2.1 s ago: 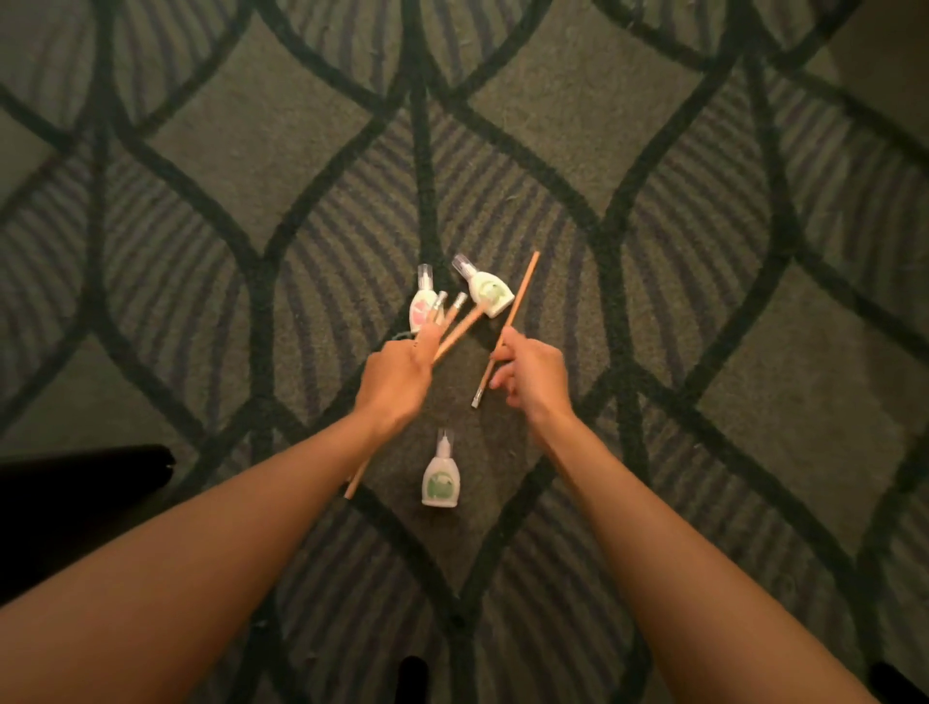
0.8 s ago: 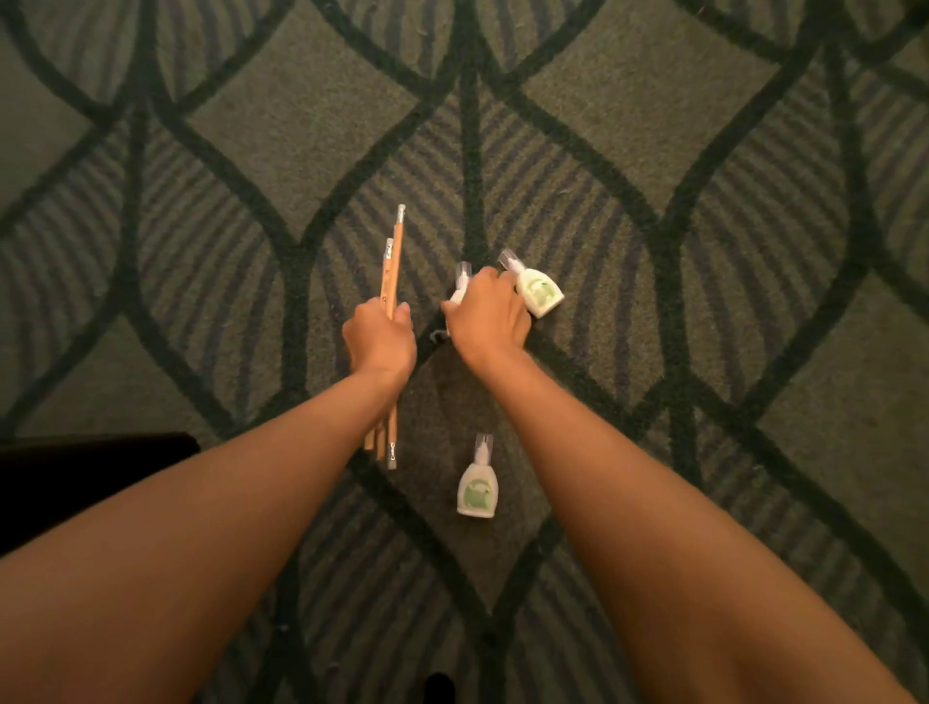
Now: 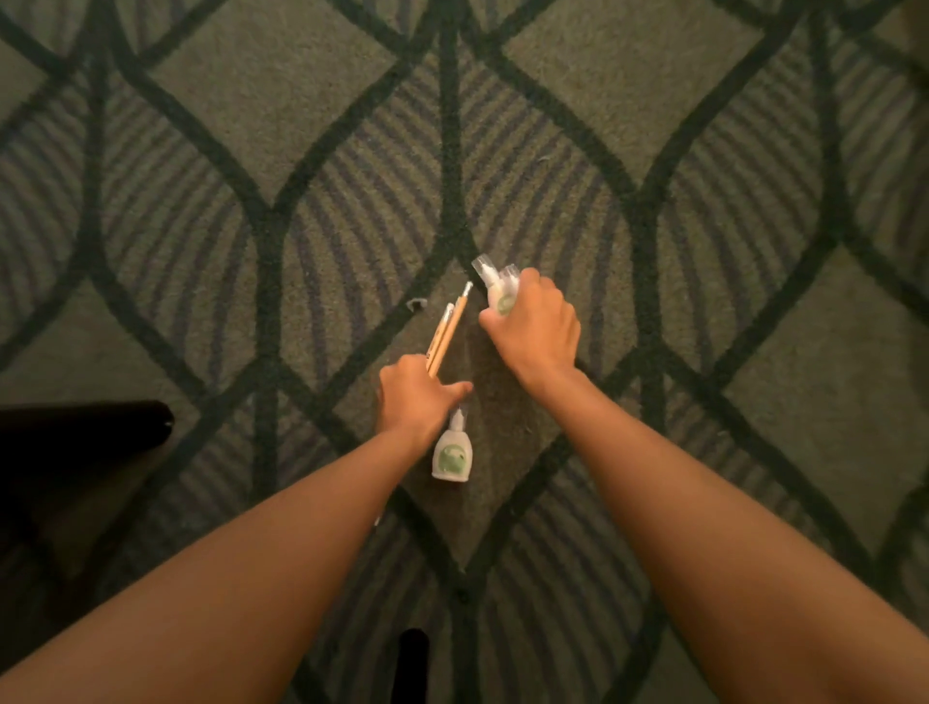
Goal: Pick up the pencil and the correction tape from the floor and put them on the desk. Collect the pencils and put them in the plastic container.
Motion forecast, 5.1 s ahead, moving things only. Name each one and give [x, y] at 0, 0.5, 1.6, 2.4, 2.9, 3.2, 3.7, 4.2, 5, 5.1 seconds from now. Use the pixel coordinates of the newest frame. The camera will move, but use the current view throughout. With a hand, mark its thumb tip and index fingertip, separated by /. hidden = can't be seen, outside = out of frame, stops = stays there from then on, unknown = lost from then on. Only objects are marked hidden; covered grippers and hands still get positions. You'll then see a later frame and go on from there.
pink-label correction tape: [515, 295] [535, 326] hidden hidden hidden hidden hidden hidden hidden hidden
green-label correction tape: [499, 290] [516, 314] hidden hidden hidden hidden hidden hidden hidden hidden
green-label correction tape: [453, 451] [455, 417] hidden hidden hidden hidden hidden hidden hidden hidden
left hand: [469, 378]/[434, 380] [436, 369]/[420, 375] unknown
right hand: [489, 303]/[520, 283] [499, 331]/[517, 327] unknown

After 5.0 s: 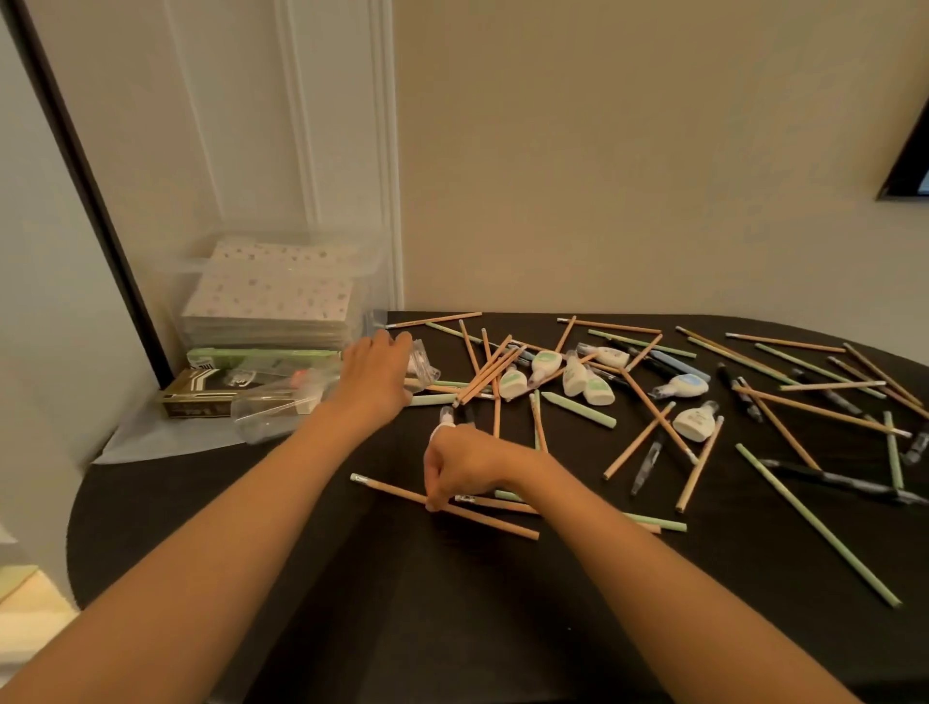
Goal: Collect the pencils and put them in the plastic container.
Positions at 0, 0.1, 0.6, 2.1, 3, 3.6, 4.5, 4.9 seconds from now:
bunch of wooden pencils: [489, 373] [489, 373] [489, 373] [485, 372] [572, 343] [589, 347] [446, 424] [440, 431]
clear plastic jar: [331, 392] [333, 390] [373, 413] [379, 382] [455, 402] [473, 410] [449, 419] [452, 424]
wooden pencil: [443, 507] [446, 497] [584, 400] [375, 402] [440, 417] [456, 424] hidden hidden
wooden pencil: [540, 435] [540, 435] [540, 435] [540, 435] [540, 435] [540, 435] [540, 435] [571, 457]
left hand: [404, 386]/[405, 340] [409, 383]/[408, 333] [449, 399]/[449, 339] [445, 377]/[447, 320] [522, 390]/[533, 329] [553, 411]/[557, 348] [513, 393]/[508, 329] [514, 400]/[513, 337]
right hand: [424, 501]/[427, 498] [427, 493]/[430, 485] [598, 384]/[588, 382] [483, 362]/[495, 362] [559, 346]/[547, 350] [577, 344]/[576, 327] [580, 361]/[562, 372] [545, 430]/[560, 439]

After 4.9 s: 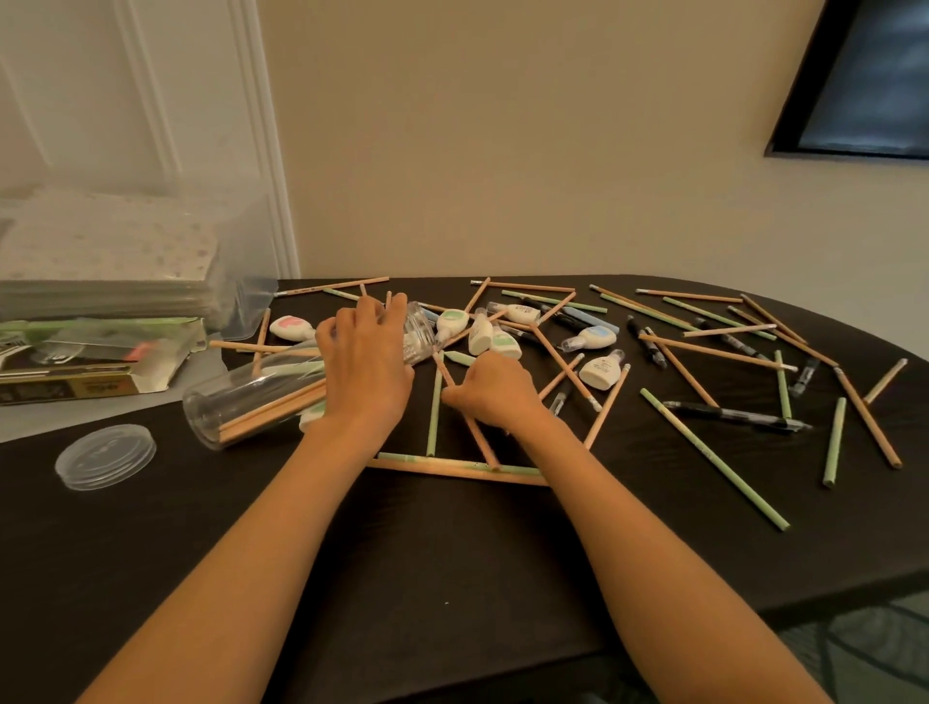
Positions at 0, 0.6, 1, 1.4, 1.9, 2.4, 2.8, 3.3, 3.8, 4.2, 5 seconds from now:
clear plastic jar: [309, 379] [319, 366] [223, 391] [262, 400] [283, 366] [315, 375] [339, 367] [351, 364] [348, 362] [347, 368] [379, 367]
wooden pencil: [466, 412] [514, 382] [454, 440] [480, 414] [484, 326] [516, 314] [600, 272] [583, 313] [445, 337] hidden hidden
wooden pencil: [457, 472] [457, 472] [447, 470] [479, 428] [495, 332] [523, 328] [599, 280] [575, 322] [443, 353] hidden hidden
green pencil: [472, 464] [472, 464] [472, 464] [499, 427] [486, 335] [516, 372] stops
wooden pencil: [566, 367] [566, 367] [566, 367] [566, 367] hidden hidden hidden hidden hidden hidden [567, 293]
left hand: [402, 355]/[396, 283] [402, 343]/[405, 270] [324, 352]/[317, 275] [355, 359]/[341, 280] [372, 320]/[356, 250] [405, 345]/[400, 275] [429, 352]/[437, 280] [440, 353]/[449, 280] [439, 341]/[433, 271] [437, 345]/[432, 276] [465, 358]/[477, 292]
right hand: [442, 388]/[459, 397] [489, 405]/[490, 409] [447, 479]/[454, 472] [477, 437]/[478, 419] [471, 335]/[485, 329] [514, 330]/[519, 325] [587, 262]/[571, 285] [565, 298]/[545, 311] [498, 286]/[488, 297] [534, 307]/[515, 309] [583, 343]/[590, 339]

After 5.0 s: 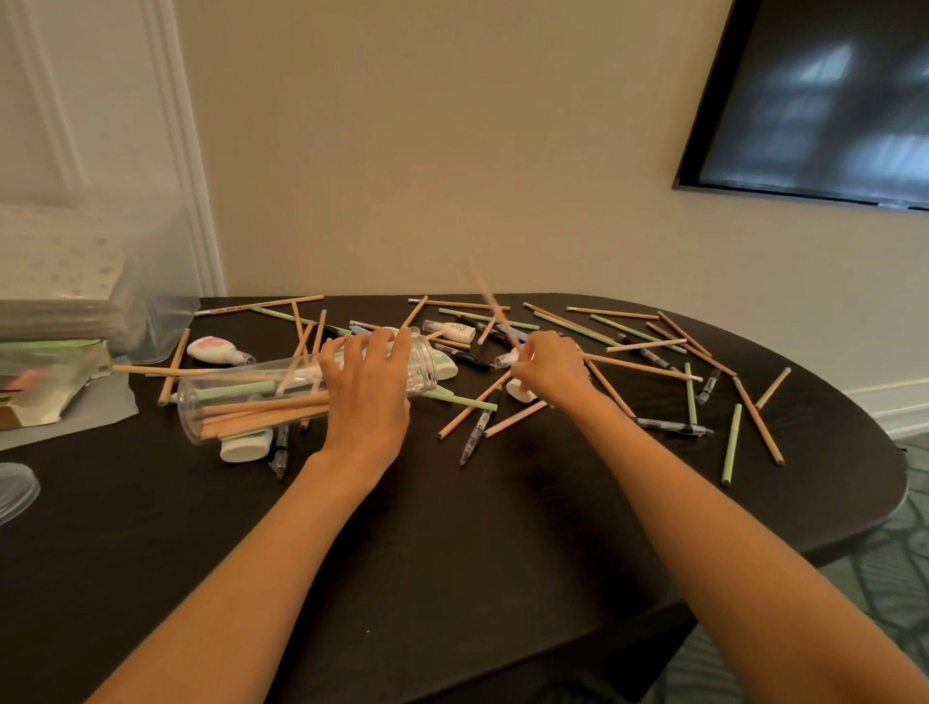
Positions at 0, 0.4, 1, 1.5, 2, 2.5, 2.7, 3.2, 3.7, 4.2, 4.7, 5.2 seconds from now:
clear plastic jar: [305, 389] [309, 391] [297, 391] [289, 392] [275, 401] [285, 398] [286, 396] [285, 400] [289, 398] [281, 397] [239, 391] [213, 367]
wooden pencil: [496, 312] [541, 408] [504, 347] [453, 331] hidden hidden hidden hidden hidden hidden hidden hidden
wooden pencil: [531, 411] [523, 424] [527, 338] [450, 340] hidden hidden hidden hidden hidden hidden hidden hidden
wooden pencil: [476, 402] [476, 402] [476, 402] [476, 402] [476, 402] [476, 402] [476, 402] [477, 388] [531, 336] [444, 303] [343, 281] hidden
left hand: [396, 377]/[406, 312] [401, 380]/[411, 314] [393, 372]/[393, 301] [386, 369]/[377, 301] [371, 367]/[360, 299] [380, 374]/[375, 304] [384, 376]/[378, 304] [383, 380]/[381, 312] [386, 381]/[386, 313] [382, 370]/[370, 301] [336, 332]/[299, 267] [312, 308]/[270, 251]
right hand: [513, 360]/[520, 356] [542, 401]/[534, 396] [529, 355]/[525, 329] [460, 351]/[440, 318] [424, 375]/[415, 317] [463, 378]/[437, 338] [479, 383]/[468, 383] [453, 405]/[434, 386] [496, 380]/[481, 350] [437, 384]/[411, 343] [375, 325]/[335, 280] [377, 310]/[360, 290]

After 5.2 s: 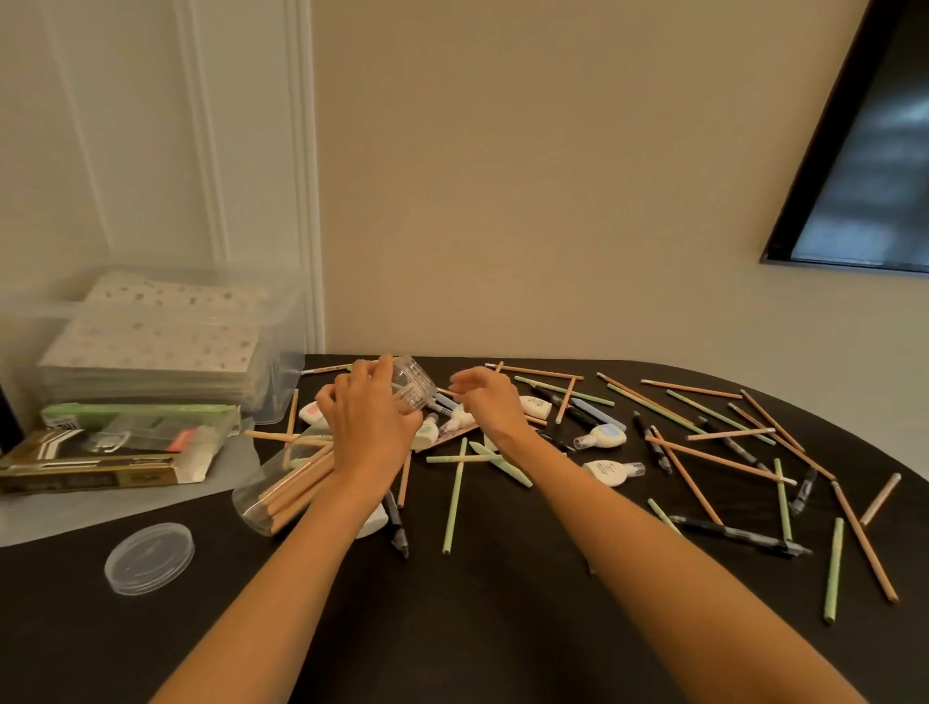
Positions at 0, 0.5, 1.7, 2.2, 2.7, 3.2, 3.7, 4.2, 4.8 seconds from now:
clear plastic jar: [331, 450] [324, 416] [303, 411] [328, 409] [368, 421] [372, 428] [319, 422] [326, 421] [325, 405]
wooden pencil: [387, 431] [387, 431] [400, 439] [427, 355] [508, 338] hidden hidden hidden hidden
wooden pencil: hidden [408, 414] [392, 423] [435, 354] [524, 337] hidden hidden hidden hidden
wooden pencil: hidden [373, 385] [373, 385] [373, 385] [373, 385] [373, 385] [373, 385] [432, 390] [453, 372]
left hand: [416, 399]/[384, 346] [379, 364]/[346, 352] [350, 355]/[322, 357] [393, 367]/[369, 347] [458, 402]/[441, 357] [462, 388]/[437, 354] [376, 375]/[339, 355] [383, 376]/[344, 355] [382, 360]/[342, 340]
right hand: [469, 398]/[453, 376] [402, 385]/[414, 391] [353, 400]/[365, 393] [435, 336]/[430, 343] [512, 331]/[506, 332] [459, 336]/[437, 357] [396, 419]/[399, 424] [428, 399]/[432, 404] [467, 381]/[455, 385]

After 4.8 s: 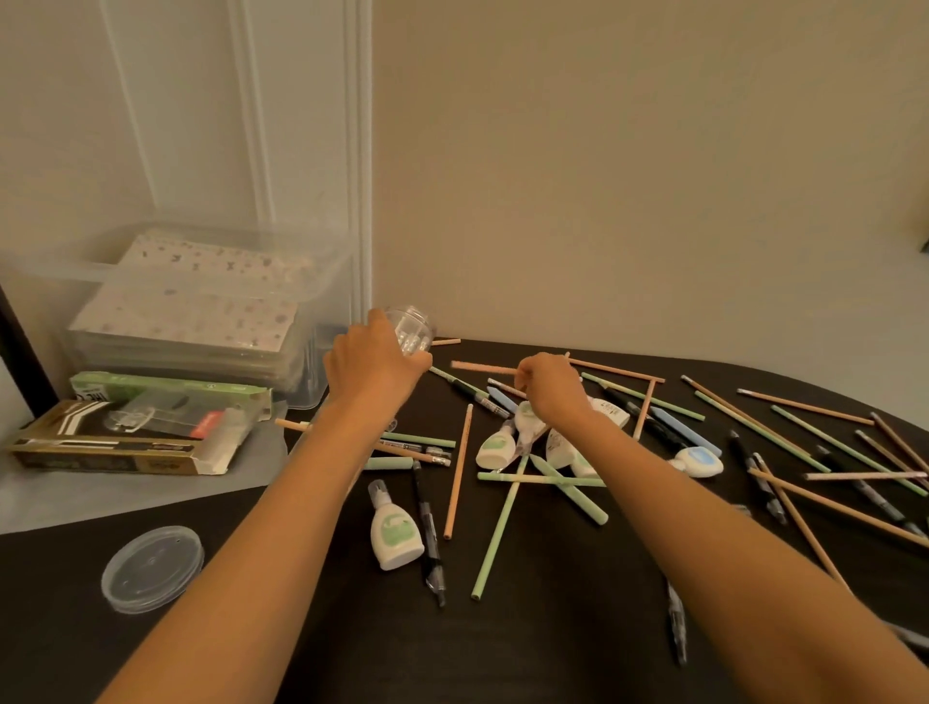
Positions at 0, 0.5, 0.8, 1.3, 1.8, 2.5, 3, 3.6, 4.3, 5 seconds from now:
clear plastic jar: [363, 399] [352, 415] [355, 415] [408, 428] [489, 461] [440, 432] [415, 403] [432, 404] [433, 383] [426, 385]
wooden pencil: [515, 372] [446, 443] [477, 398] [566, 373] [587, 392] hidden hidden hidden hidden hidden
wooden pencil: [459, 472] [455, 477] [485, 405] [581, 383] [612, 393] hidden hidden hidden hidden hidden
wooden pencil: [512, 445] [512, 445] [512, 445] [512, 445] [512, 445] [512, 445] [512, 445] [532, 442] [564, 390] [585, 355]
wooden pencil: [555, 379] [555, 379] [555, 379] [555, 379] [555, 379] [555, 379] [555, 379] [555, 379] [563, 378] [594, 361]
left hand: [431, 351]/[387, 322] [434, 366]/[391, 330] [436, 363]/[397, 325] [508, 391]/[477, 336] [604, 445]/[578, 385] [541, 397]/[504, 353] [497, 377]/[466, 342] [516, 382]/[490, 347] [512, 363]/[487, 329] [506, 359]/[480, 328]
right hand: [529, 380]/[515, 382] [466, 426]/[446, 417] [519, 382]/[491, 366] [592, 402]/[580, 393] [613, 380]/[614, 306] [584, 431]/[571, 420] [498, 423]/[497, 394] [553, 433]/[538, 416] [565, 381]/[547, 359] [566, 355]/[563, 352]

